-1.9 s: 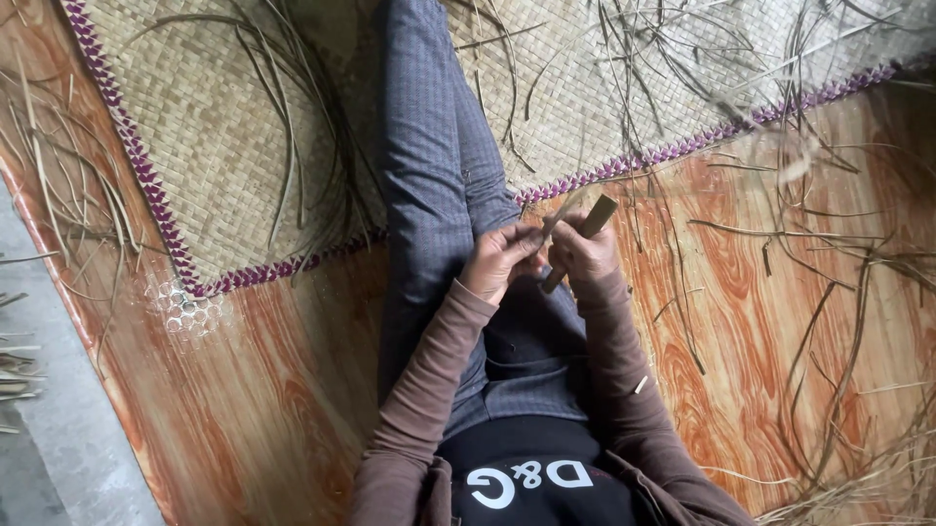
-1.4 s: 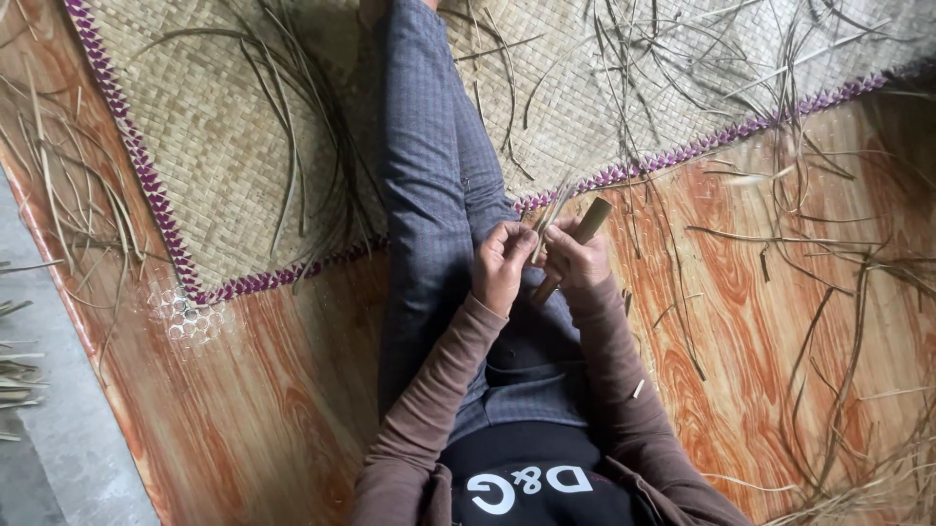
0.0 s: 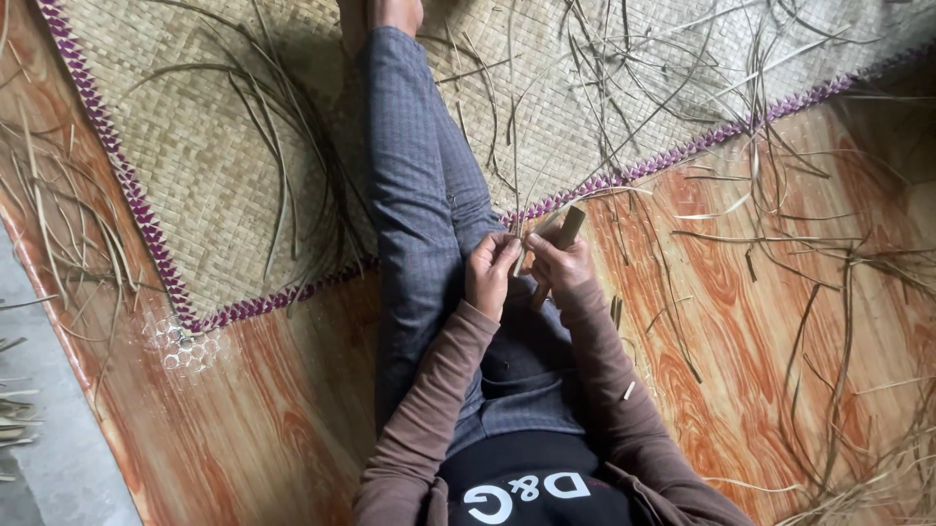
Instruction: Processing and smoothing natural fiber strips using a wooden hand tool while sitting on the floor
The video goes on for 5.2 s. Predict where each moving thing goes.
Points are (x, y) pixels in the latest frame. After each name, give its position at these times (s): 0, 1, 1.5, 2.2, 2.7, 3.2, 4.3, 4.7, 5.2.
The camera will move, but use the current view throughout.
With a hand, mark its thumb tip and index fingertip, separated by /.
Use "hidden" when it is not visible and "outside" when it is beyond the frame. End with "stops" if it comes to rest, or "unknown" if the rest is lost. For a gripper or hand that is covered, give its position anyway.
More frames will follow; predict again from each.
flat wooden scraping stick: (557, 257) (767, 260) (590, 230) (535, 244) (534, 240) (583, 207) (544, 247) (589, 221) (666, 183)
bunch of pale fiber strips: (518, 197) (600, 204) (494, 168) (559, 187) (523, 211) (452, 265) (516, 248) (494, 264) (381, 214)
left hand: (518, 241)/(519, 245) (406, 200)/(410, 205) (459, 211)/(459, 218) (514, 262)/(510, 259) (511, 267)/(511, 286) (429, 309)/(431, 320) (522, 269)/(516, 283) (475, 287)/(482, 297) (380, 259)/(386, 270)
right hand: (528, 239)/(535, 241) (810, 229)/(788, 232) (578, 222)/(552, 237) (520, 236)/(524, 247) (522, 226)/(530, 240) (572, 193)/(571, 228) (527, 232)/(541, 260) (569, 211)/(578, 242) (665, 177)/(684, 159)

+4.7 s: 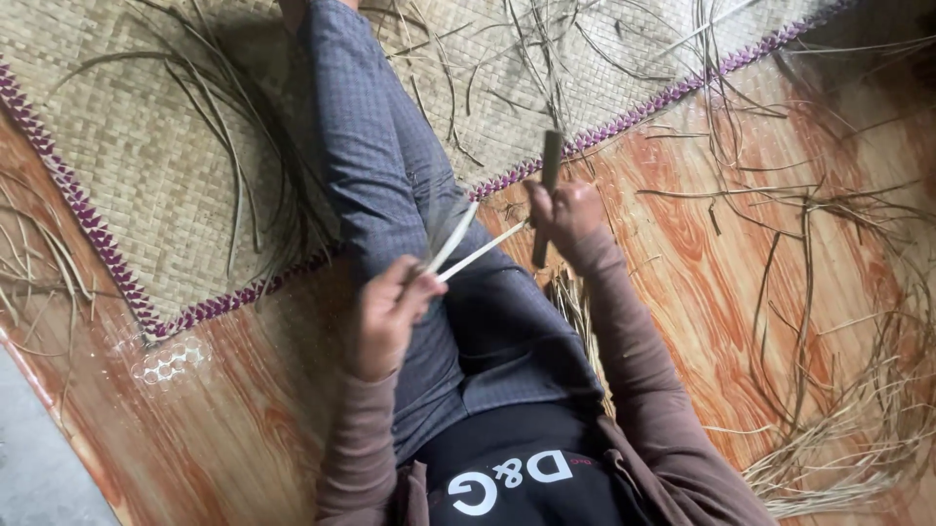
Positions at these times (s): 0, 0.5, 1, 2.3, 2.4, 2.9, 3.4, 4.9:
flat wooden scraping stick: (546, 199) (620, 154) (571, 200) (482, 214) (489, 205) (471, 219) (558, 173) (560, 179)
bunch of pale fiber strips: (453, 251) (325, 211) (428, 211) (453, 241) (457, 246) (437, 248) (327, 299) (264, 279)
left hand: (433, 276)/(441, 286) (330, 258)/(338, 269) (421, 244)/(423, 249) (433, 245)/(439, 253) (430, 233)/(446, 253) (433, 260)/(431, 276) (159, 377)/(158, 400) (229, 278)/(255, 302)
right hand: (524, 190)/(538, 221) (619, 149)/(635, 129) (560, 196)/(536, 190) (459, 191)/(471, 237) (469, 193)/(473, 221) (443, 212)/(467, 234) (543, 163)/(543, 175) (542, 168)/(560, 199)

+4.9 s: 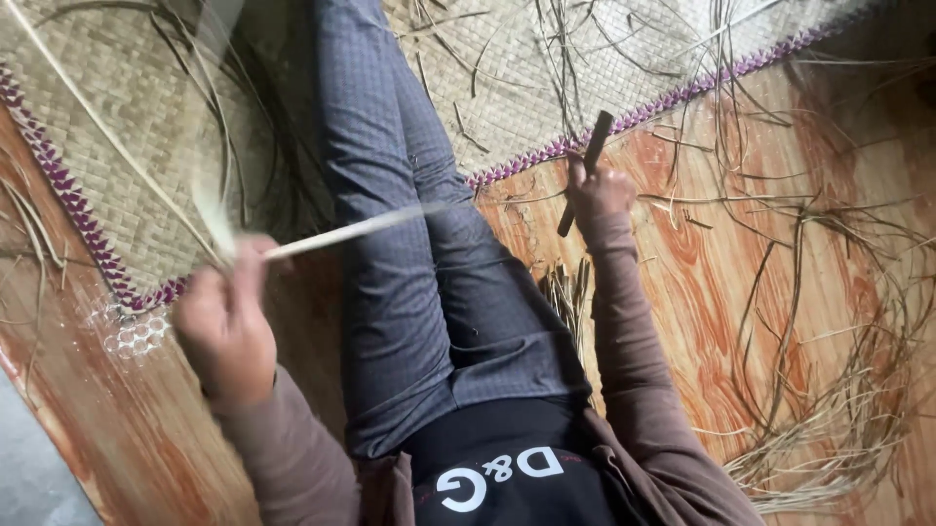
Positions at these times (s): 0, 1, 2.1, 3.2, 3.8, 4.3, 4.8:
flat wooden scraping stick: (585, 172) (534, 205) (499, 228) (631, 184) (550, 218) (772, 246) (565, 256)
bunch of pale fiber strips: (278, 248) (462, 217) (482, 217) (467, 195) (518, 207) (620, 231) (537, 184)
left hand: (254, 248)/(279, 276) (469, 259)/(462, 271) (476, 259)/(477, 256) (487, 254)/(503, 256) (499, 237)/(501, 248) (485, 245)/(482, 246) (493, 241)/(490, 245)
right hand: (568, 159)/(582, 193) (506, 193)/(522, 231) (484, 227)/(508, 239) (622, 168)/(611, 169) (528, 225)/(525, 226) (784, 215)/(794, 212) (573, 231)/(534, 271)

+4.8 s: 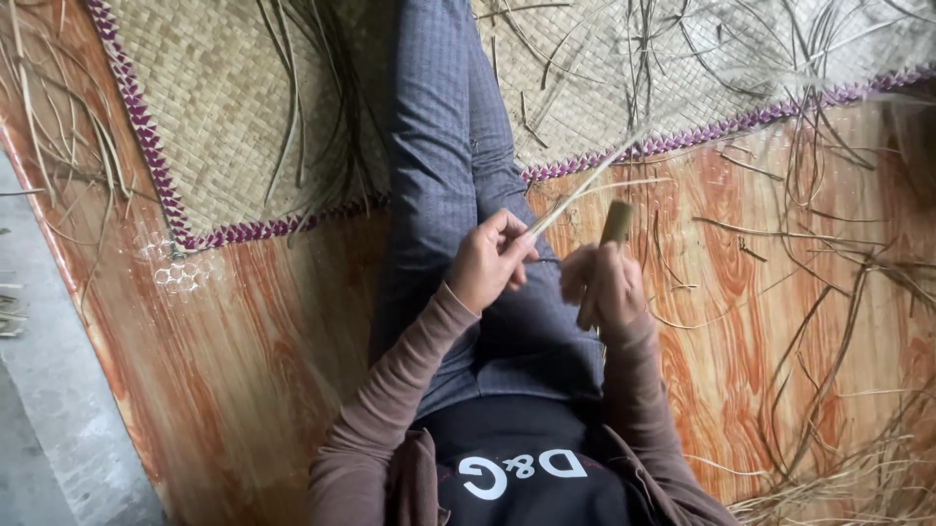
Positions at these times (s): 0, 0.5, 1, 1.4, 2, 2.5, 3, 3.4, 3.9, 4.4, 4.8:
flat wooden scraping stick: (604, 264) (600, 228) (580, 229) (568, 227) (640, 205) (581, 244) (588, 227) (647, 202) (591, 237) (572, 242) (615, 201)
bunch of pale fiber strips: (588, 186) (644, 233) (624, 216) (550, 251) (464, 217) (586, 201) (546, 224) (372, 227) (371, 181) (556, 216) (493, 232)
left hand: (532, 237)/(527, 240) (537, 248)/(539, 249) (525, 251)/(523, 249) (518, 269)/(506, 278) (313, 254)/(326, 266) (558, 257)/(557, 258) (550, 267)/(538, 287) (347, 250)/(352, 271) (547, 234)/(546, 231) (551, 261)/(541, 271) (510, 295)/(510, 305)
right hand: (618, 240)/(568, 274) (593, 203)/(573, 217) (569, 209)/(578, 226) (548, 217)/(563, 230) (636, 186)/(642, 211) (562, 233)/(574, 258) (570, 206)/(582, 236) (639, 178)/(641, 214) (574, 215)/(582, 242) (560, 224)/(572, 253) (601, 181)/(601, 218)

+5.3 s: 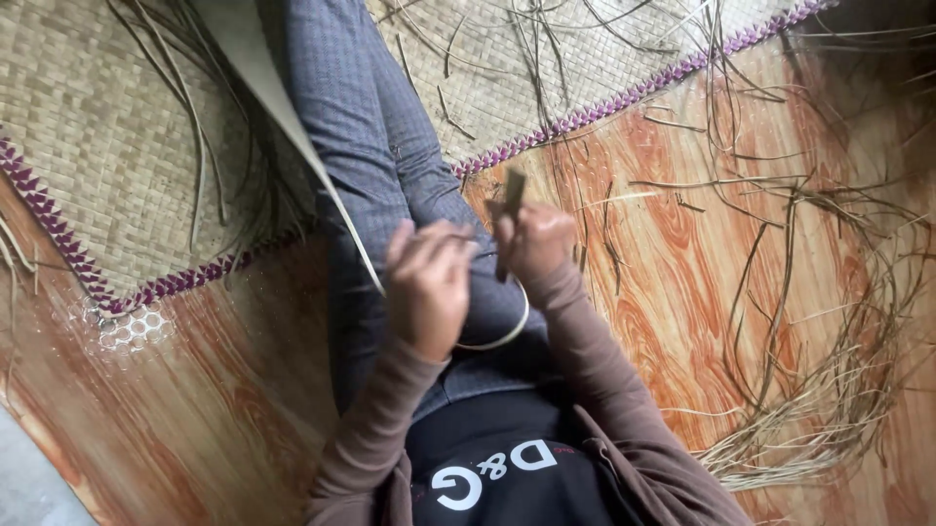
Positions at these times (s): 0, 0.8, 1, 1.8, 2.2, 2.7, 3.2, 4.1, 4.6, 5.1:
flat wooden scraping stick: (509, 225) (522, 234) (521, 222) (638, 162) (606, 216) (547, 245) (539, 242) (532, 262) (530, 259) (534, 254)
bunch of pale fiber strips: (351, 226) (449, 217) (433, 202) (407, 210) (524, 206) (537, 185) (533, 197) (433, 177) (418, 181) (423, 182)
left hand: (468, 247)/(466, 251) (494, 244)/(500, 264) (495, 245)/(495, 266) (504, 284)/(486, 263) (490, 250)/(496, 249) (500, 257)/(496, 256) (501, 264)/(496, 259) (503, 253)/(498, 247) (489, 244)/(491, 246) (491, 250)/(491, 252)
right hand: (493, 207)/(510, 228) (499, 224)/(513, 244) (503, 208)/(512, 235) (639, 132)/(616, 168) (613, 194)/(573, 224) (540, 230)/(511, 237) (524, 228)/(508, 233) (497, 263)/(501, 262) (509, 258)/(506, 262) (508, 253)/(506, 247)

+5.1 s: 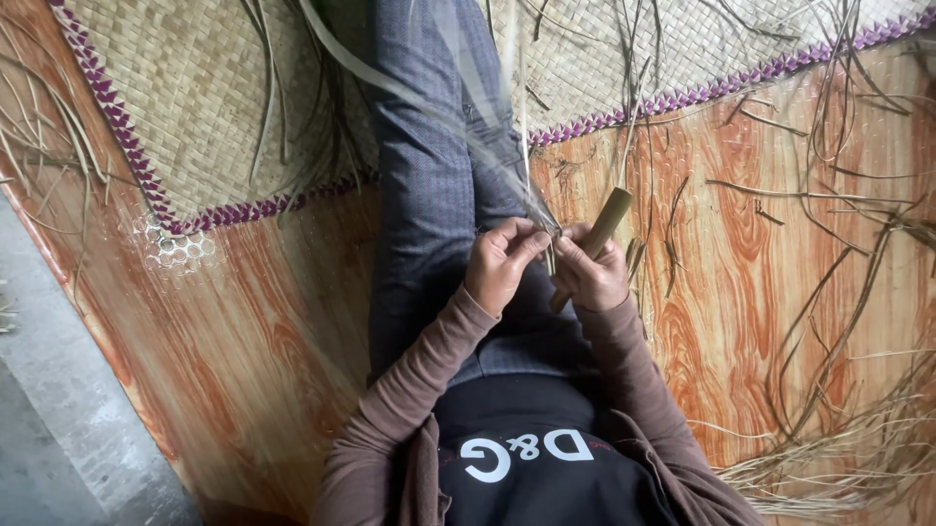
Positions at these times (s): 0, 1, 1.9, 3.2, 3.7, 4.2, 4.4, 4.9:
flat wooden scraping stick: (591, 248) (588, 239) (778, 208) (575, 190) (622, 171) (594, 200) (586, 214) (566, 196)
bunch of pale fiber strips: (490, 153) (574, 172) (633, 166) (541, 199) (390, 217) (473, 165) (543, 178) (534, 185)
left hand: (548, 237)/(547, 239) (541, 235)/(546, 245) (515, 228)/(513, 241) (536, 245)/(541, 256) (342, 281)/(344, 266) (533, 218)/(550, 223) (552, 217)/(550, 221) (546, 233)/(543, 235)
right hand: (563, 243)/(563, 236) (553, 234)/(556, 229) (813, 171)/(752, 191) (557, 177)/(573, 199) (621, 152)/(616, 155) (581, 186)/(586, 196) (570, 191)/(580, 219) (556, 195)/(567, 223)

